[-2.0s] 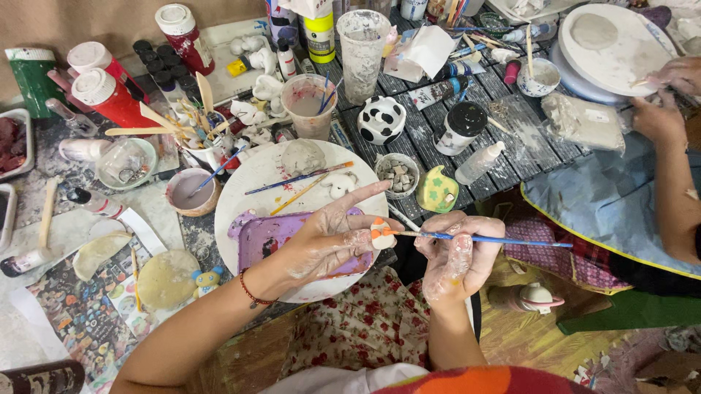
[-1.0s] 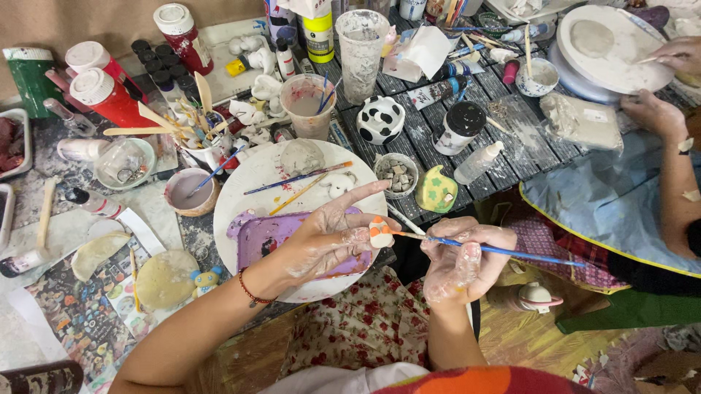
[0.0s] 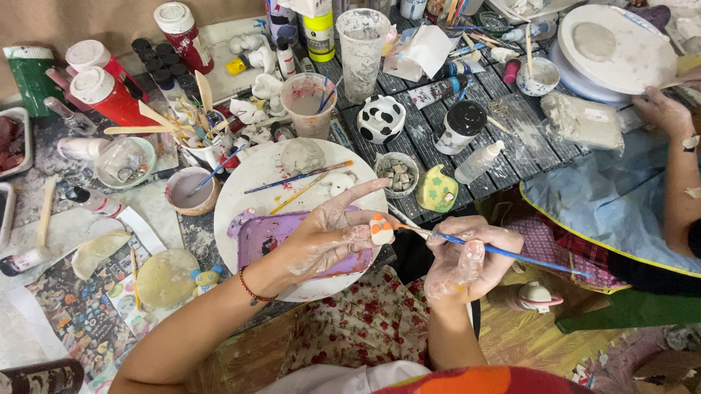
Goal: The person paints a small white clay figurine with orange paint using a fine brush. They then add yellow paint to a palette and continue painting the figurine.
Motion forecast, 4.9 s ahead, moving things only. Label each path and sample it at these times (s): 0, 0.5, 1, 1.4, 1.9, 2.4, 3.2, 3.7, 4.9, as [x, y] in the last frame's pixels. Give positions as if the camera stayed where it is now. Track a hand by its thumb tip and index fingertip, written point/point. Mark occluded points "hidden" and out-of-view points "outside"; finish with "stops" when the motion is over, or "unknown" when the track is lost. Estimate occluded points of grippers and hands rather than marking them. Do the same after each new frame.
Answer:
small white and orange clay figurine: [381, 230] [381, 229] [382, 229] [383, 229] [383, 228] [383, 224] [383, 225] [385, 228] [420, 251]
blue fine paintbrush: [495, 250] [492, 255] [489, 251] [489, 249] [489, 270] [480, 284] [479, 285] [508, 272] [468, 263]
left hand: [359, 235]/[384, 182] [363, 237]/[384, 181] [365, 236]/[384, 182] [362, 236]/[384, 182] [366, 236]/[381, 180] [368, 233]/[379, 178] [370, 235]/[380, 179] [373, 239]/[377, 176] [390, 259]/[402, 222]
right hand: [475, 243]/[476, 233] [469, 248]/[473, 236] [467, 242]/[473, 233] [471, 241]/[473, 233] [463, 262]/[475, 248] [452, 275]/[455, 258] [448, 275]/[459, 258] [487, 263]/[499, 252] [420, 262]/[459, 267]

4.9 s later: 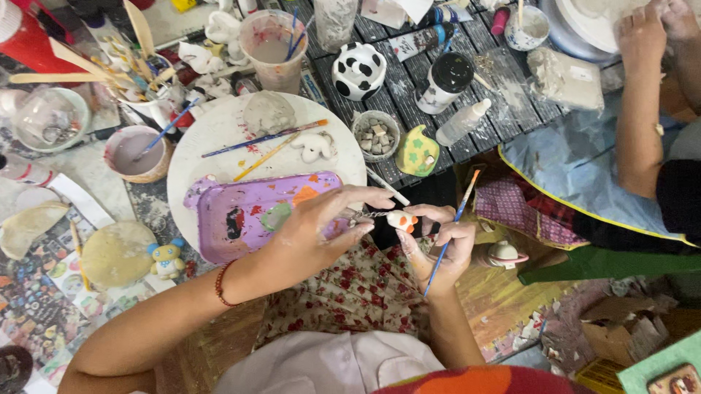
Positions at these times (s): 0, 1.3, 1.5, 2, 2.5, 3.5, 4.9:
small white and orange clay figurine: [402, 221] [248, 243] [247, 249] [214, 250] [209, 233] [231, 190] [204, 137]
blue fine paintbrush: [451, 232] [287, 252] [286, 256] [373, 232] [384, 215] [372, 205] [378, 202]
left hand: [370, 232]/[384, 191] [226, 283]/[218, 251] [222, 285]/[218, 254] [188, 283]/[170, 262] [191, 264]/[160, 243] [214, 211]/[198, 188] [199, 152]/[182, 135]
right hand: [400, 231]/[441, 236] [221, 282]/[260, 274] [220, 283]/[256, 274] [343, 243]/[335, 217] [352, 215]/[368, 214] [345, 203]/[353, 204] [355, 198]/[363, 201]

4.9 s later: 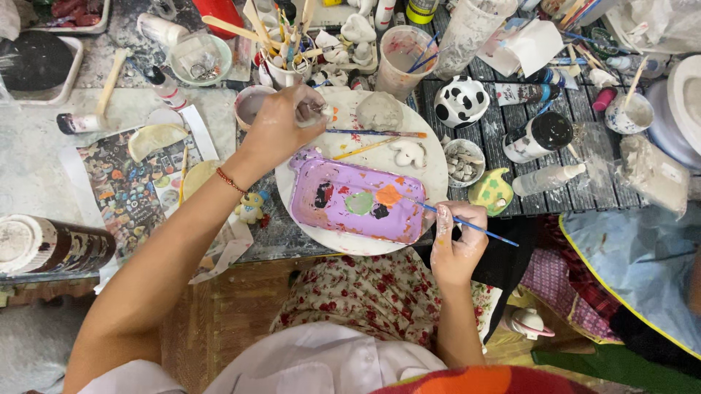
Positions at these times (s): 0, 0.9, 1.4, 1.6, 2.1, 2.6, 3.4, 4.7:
blue fine paintbrush: [458, 220] [460, 221] [450, 214] [451, 214] [447, 219] [439, 214] stops
left hand: [326, 123]/[317, 105] [317, 127]/[314, 95] [348, 149]/[357, 127] [356, 164]/[366, 138] [379, 178]/[393, 152] [390, 192]/[381, 178] [364, 167]/[381, 149] outside
right hand: [442, 208]/[450, 213] [445, 209]/[452, 213] [430, 205]/[440, 206] [440, 206]/[449, 206] [451, 218]/[452, 220] [429, 247]/[438, 227] [399, 182]/[407, 158] outside

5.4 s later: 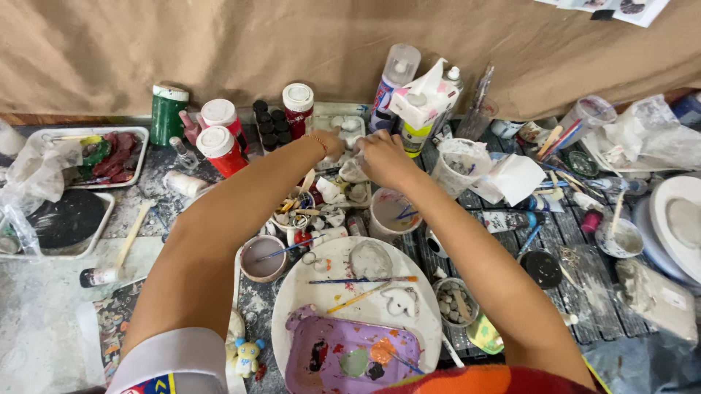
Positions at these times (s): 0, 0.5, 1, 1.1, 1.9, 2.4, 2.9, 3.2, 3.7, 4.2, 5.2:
small yellow paint jar: hidden [327, 163] [389, 123] [402, 153] [371, 308] [390, 318] [423, 333] [408, 350] [376, 300] [373, 286] [395, 307]
black paint jar lid: hidden hidden [409, 122] [429, 146] [391, 309] [409, 326] [449, 342] [434, 355] [447, 322] [428, 324] [429, 334]
yellow fine paintbrush: [357, 298] [357, 298] [357, 298] [357, 298] hidden hidden hidden hidden hidden hidden [431, 299]
left hand: [341, 168]/[343, 155] [347, 180]/[337, 157] [424, 130]/[413, 89] [430, 164]/[426, 119] [379, 269]/[387, 293] [395, 292]/[394, 317] [416, 351]/[424, 322] [402, 363]/[419, 341] [369, 320]/[373, 290] [358, 290]/[364, 266] [388, 315]/[391, 280]
right hand: [347, 158]/[342, 141] [370, 154]/[369, 134] [397, 132]/[416, 117] [412, 147]/[432, 131] [378, 335]/[384, 304] [402, 340]/[406, 311] [435, 355]/[442, 331] [436, 379]/[432, 371] [436, 342]/[439, 315] [428, 344]/[426, 312] [428, 314]/[430, 297]

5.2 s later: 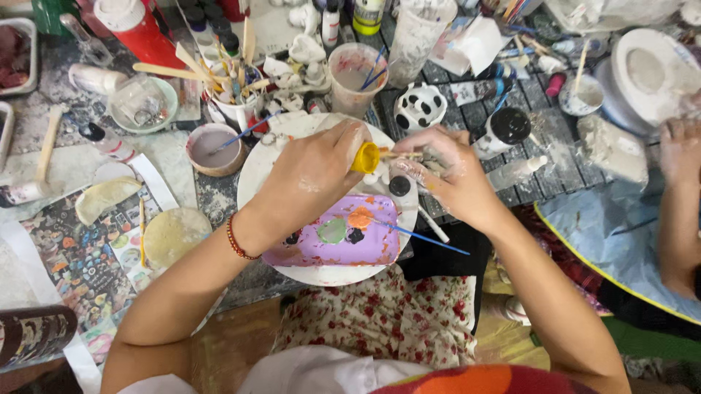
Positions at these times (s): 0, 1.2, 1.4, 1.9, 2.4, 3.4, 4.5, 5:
small yellow paint jar: [365, 159] [352, 147] [363, 171] [375, 152] [393, 165] [392, 178] stops
yellow fine paintbrush: [403, 155] [483, 156] [499, 213] [484, 218] [496, 232] [439, 217] [441, 210] [428, 211]
left hand: [359, 172]/[358, 130] [358, 156]/[363, 131] [363, 176]/[378, 157] [393, 173]/[388, 138] [390, 183]/[414, 149] [387, 184]/[405, 154] [385, 185]/[404, 161] [385, 183]/[402, 159]
right hand: [400, 167]/[402, 148] [517, 167]/[520, 150] [504, 250]/[520, 211] [523, 249]/[529, 222] [548, 258]/[541, 243] [455, 244]/[462, 227] [450, 216]/[457, 208] [435, 218]/[442, 214]

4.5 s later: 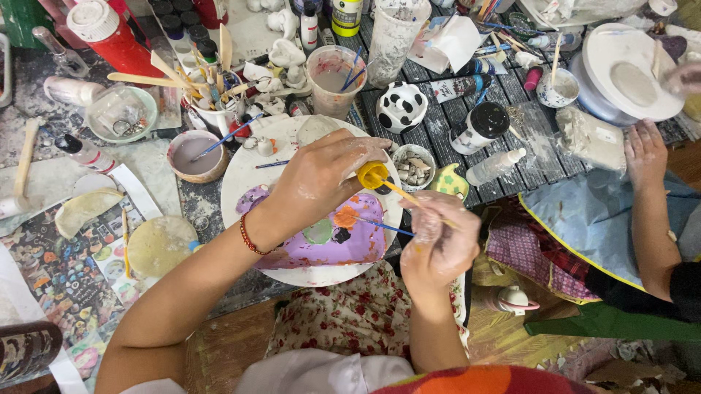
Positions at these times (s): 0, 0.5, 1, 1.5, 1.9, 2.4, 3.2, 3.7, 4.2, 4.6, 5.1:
small yellow paint jar: [372, 175] [371, 174] [372, 174] [372, 174] [357, 155] [354, 159] [353, 158] [357, 199] [360, 205] [350, 173] [343, 160]
yellow fine paintbrush: [418, 205] [405, 206] [411, 208] [427, 201] [416, 252] [368, 252] [364, 252] [373, 246] [371, 239] [371, 201] [369, 185]
left hand: [365, 184]/[381, 159] [365, 181]/[379, 157] [362, 182]/[379, 157] [361, 182]/[379, 158] [357, 172]/[361, 134] [358, 178]/[354, 139] [358, 179]/[356, 143] [356, 232]/[368, 206] [363, 236]/[372, 210] [364, 207]/[365, 186] [357, 195]/[364, 159]
right hand: [428, 210]/[435, 202] [412, 213]/[419, 208] [413, 204]/[417, 201] [444, 211]/[452, 202] [435, 277]/[433, 260] [373, 261]/[374, 254] [366, 263]/[369, 257] [377, 250]/[379, 246] [378, 246]/[384, 237] [401, 277]/[401, 274] [417, 239]/[415, 235]

